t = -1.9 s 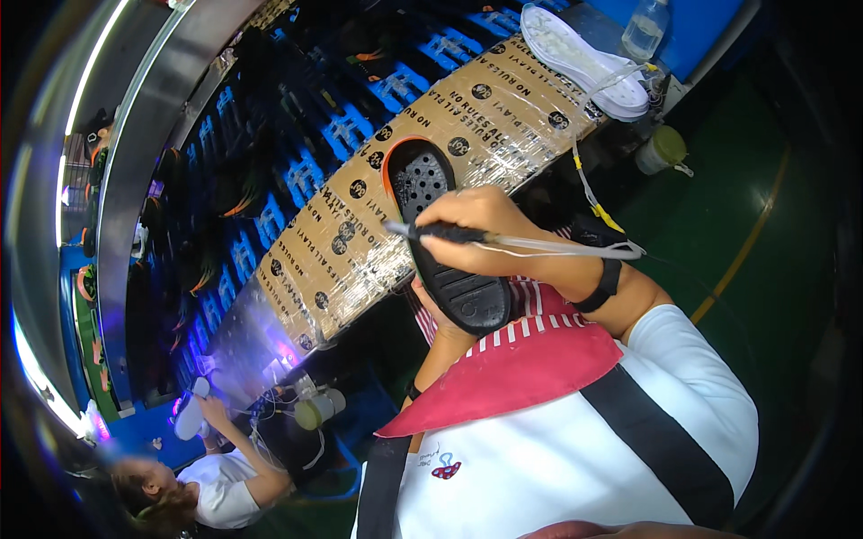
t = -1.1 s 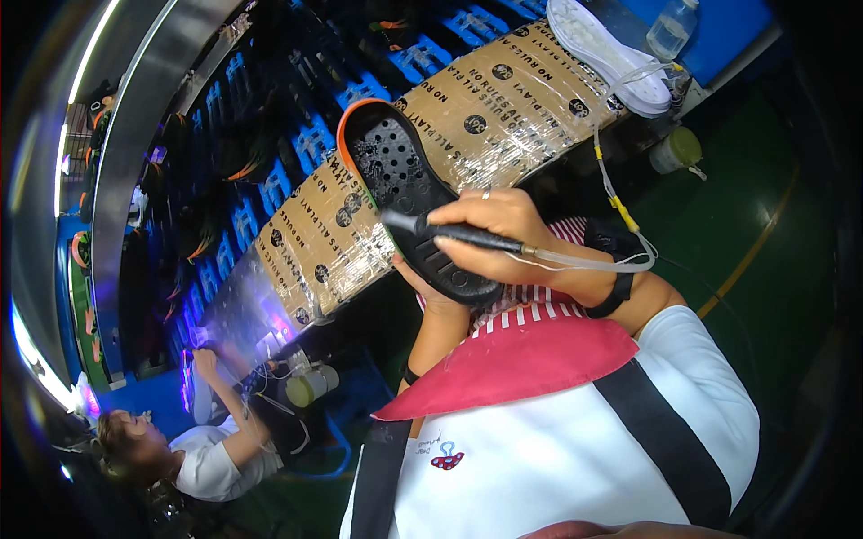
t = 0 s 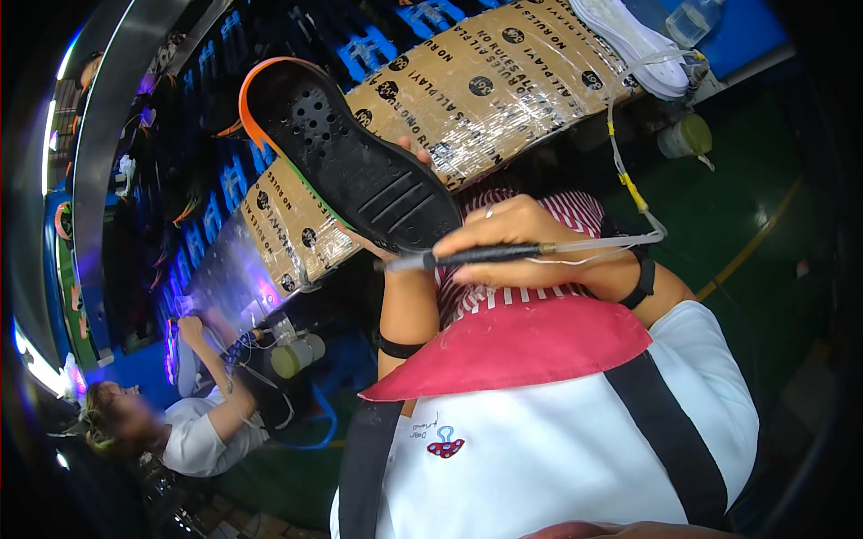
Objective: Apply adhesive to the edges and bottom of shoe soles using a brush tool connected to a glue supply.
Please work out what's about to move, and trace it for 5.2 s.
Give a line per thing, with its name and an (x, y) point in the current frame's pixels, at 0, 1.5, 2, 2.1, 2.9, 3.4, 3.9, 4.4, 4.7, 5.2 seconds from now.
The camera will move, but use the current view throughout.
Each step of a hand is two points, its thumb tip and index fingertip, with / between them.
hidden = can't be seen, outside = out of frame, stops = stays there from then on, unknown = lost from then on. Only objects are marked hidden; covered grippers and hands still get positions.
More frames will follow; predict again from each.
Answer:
glue brush with supply tube: (465, 255) (477, 272) (494, 278) (501, 276) (486, 260) (493, 261) (508, 164) (506, 133) (493, 119) (557, 41)
black sole with orange and green rim: (351, 162) (482, 158) (482, 195) (476, 197) (446, 199) (431, 205) (451, 199) (443, 170) (413, 147) (411, 152)
left hand: (348, 198)/(385, 142) (388, 161)/(428, 151) (425, 163)/(441, 173) (420, 162)/(438, 176) (392, 159)/(415, 174) (377, 169)/(392, 174) (389, 185)/(433, 172) (386, 174)/(428, 149) (362, 155)/(408, 126) (363, 200)/(418, 164)
right hand: (468, 290)/(444, 268) (487, 285)/(464, 270) (501, 293)/(479, 282) (505, 293)/(482, 283) (503, 278)/(480, 268) (502, 273)/(479, 264) (506, 170)/(497, 159) (492, 147)/(490, 123) (487, 135)/(482, 110) (580, 41)/(560, 39)

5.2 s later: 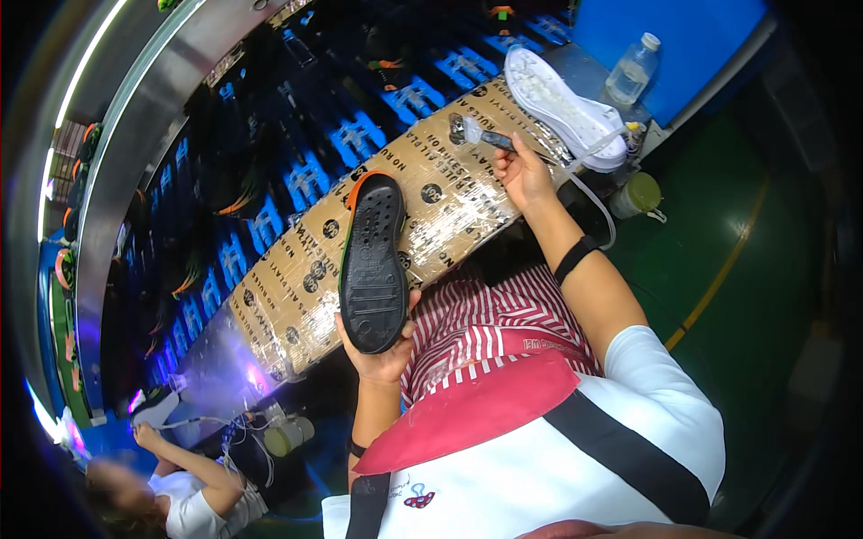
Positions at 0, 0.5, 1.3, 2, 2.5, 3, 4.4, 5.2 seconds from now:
glue brush with supply tube: (496, 139) (501, 146) (498, 146) (521, 147) (516, 145) (515, 147) (413, 263) (402, 313)
black sole with orange and green rim: (374, 263) (343, 155) outside outside outside hidden hidden hidden
black sole with orange and green rim: hidden hidden (41, 257) (59, 268) (59, 255) (203, 238) (407, 281) (385, 277)
left hand: (335, 310)/(380, 275) (266, 227)/(326, 169) outside (80, 245)/(58, 258) (69, 249)/(60, 265) (250, 327)/(234, 336) (394, 304)/(426, 273) (373, 314)/(407, 286)
right hand: (517, 134)/(499, 135) (524, 143)/(503, 139) (521, 140)/(500, 138) (539, 141)/(522, 139) (534, 138)/(518, 135) (536, 142)/(517, 139) (413, 273)/(405, 253) (410, 323)/(396, 304)

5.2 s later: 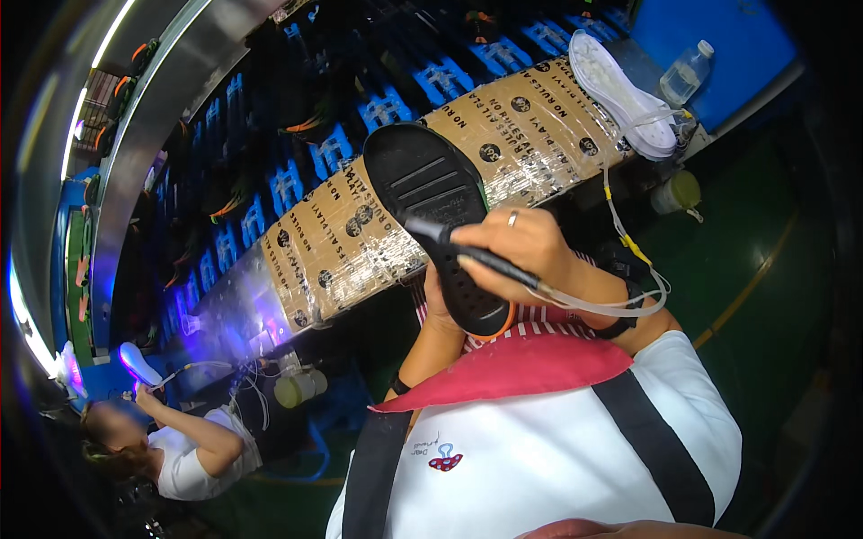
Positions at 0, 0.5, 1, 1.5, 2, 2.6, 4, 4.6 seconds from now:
glue brush with supply tube: (469, 248) (468, 270) (467, 300) (478, 307) (482, 288) (482, 307) (479, 317) (503, 200)
black sole with orange and green rim: (438, 222) (415, 207) (384, 202) (373, 209) (369, 205) (384, 196) (491, 238) (392, 234)
left hand: (424, 256)/(462, 233) (401, 250)/(445, 222) (381, 236)/(423, 201) (368, 241)/(413, 200) (358, 249)/(406, 206) (358, 247)/(413, 217) (453, 239)/(471, 247) (341, 246)/(377, 212)
right hand: (474, 261)/(466, 237) (472, 281)/(463, 260) (465, 316)/(455, 294) (477, 325)/(461, 305) (483, 308)/(470, 289) (485, 327)/(468, 310) (485, 319)/(469, 309) (523, 209)/(507, 186)

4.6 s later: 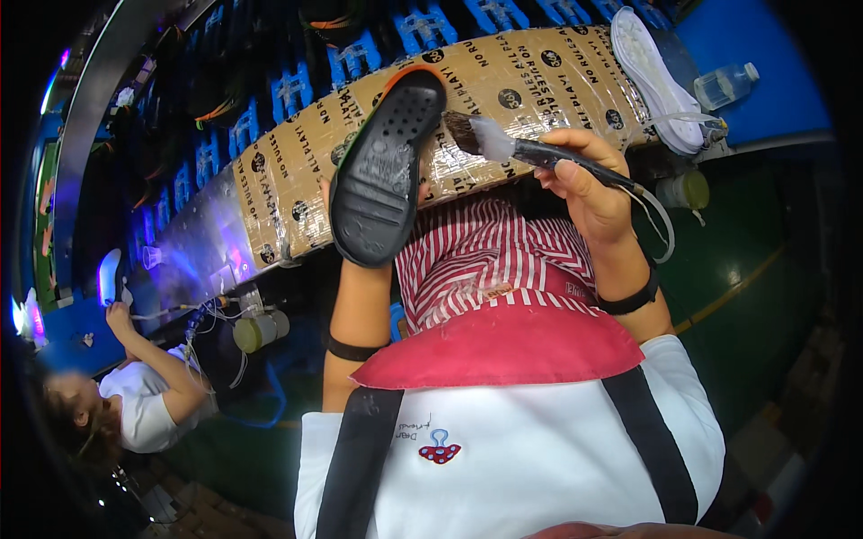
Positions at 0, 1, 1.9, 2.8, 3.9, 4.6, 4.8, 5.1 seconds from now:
glue brush with supply tube: (537, 152) (476, 158) (454, 203) (474, 233) (489, 270) (488, 274) (476, 279) (473, 272)
black sole with orange and green rim: (386, 168) (449, 192) (433, 173) (375, 144) (360, 133) (471, 153) (483, 174) (479, 184)
left hand: (325, 176)/(373, 141) (411, 203)/(462, 179) (394, 207)/(437, 177) (349, 192)/(410, 131) (312, 188)/(401, 126) (392, 147)/(432, 139) (416, 148)/(449, 153) (433, 149)/(450, 164)
right hand: (560, 168)/(544, 138) (462, 153)/(467, 135) (447, 204)/(448, 182) (463, 256)/(450, 225) (490, 294)/(470, 270) (493, 294)/(475, 278) (489, 297)/(470, 280) (480, 287)/(463, 275)

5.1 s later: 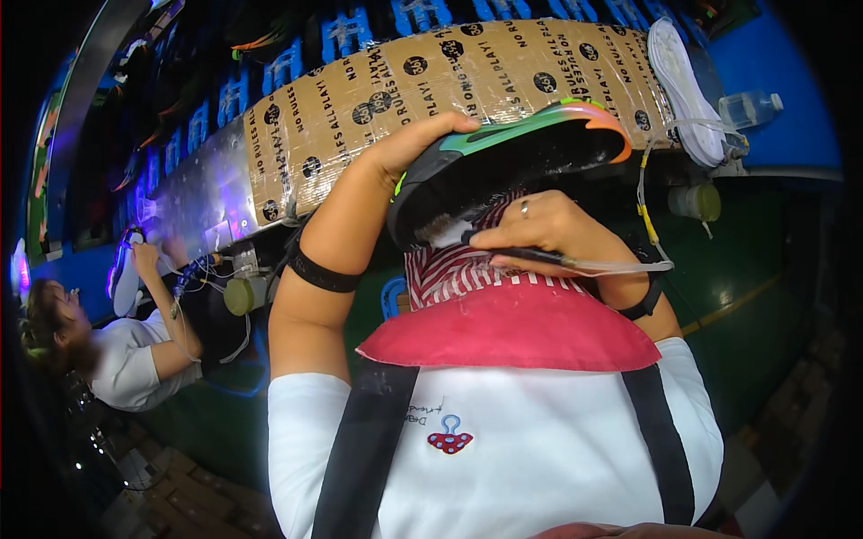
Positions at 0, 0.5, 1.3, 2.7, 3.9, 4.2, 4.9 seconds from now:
glue brush with supply tube: (496, 245) (509, 255) (521, 205) (612, 71) (609, 75) stops
black sole with orange and green rim: (502, 162) (478, 171) (468, 166) (433, 97) hidden hidden hidden
left hand: (467, 115)/(480, 135) (462, 121)/(468, 143) (444, 118)/(458, 138) (371, 114)/(437, 90) (410, 18)/(401, 5) (401, 62)/(390, 47) (406, 60)/(393, 44)
right hand: (502, 262)/(486, 247) (507, 264)/(490, 255) (519, 224)/(511, 198) (630, 80)/(623, 77) (629, 80)/(615, 71) (633, 88)/(617, 77) (636, 90)/(621, 77)

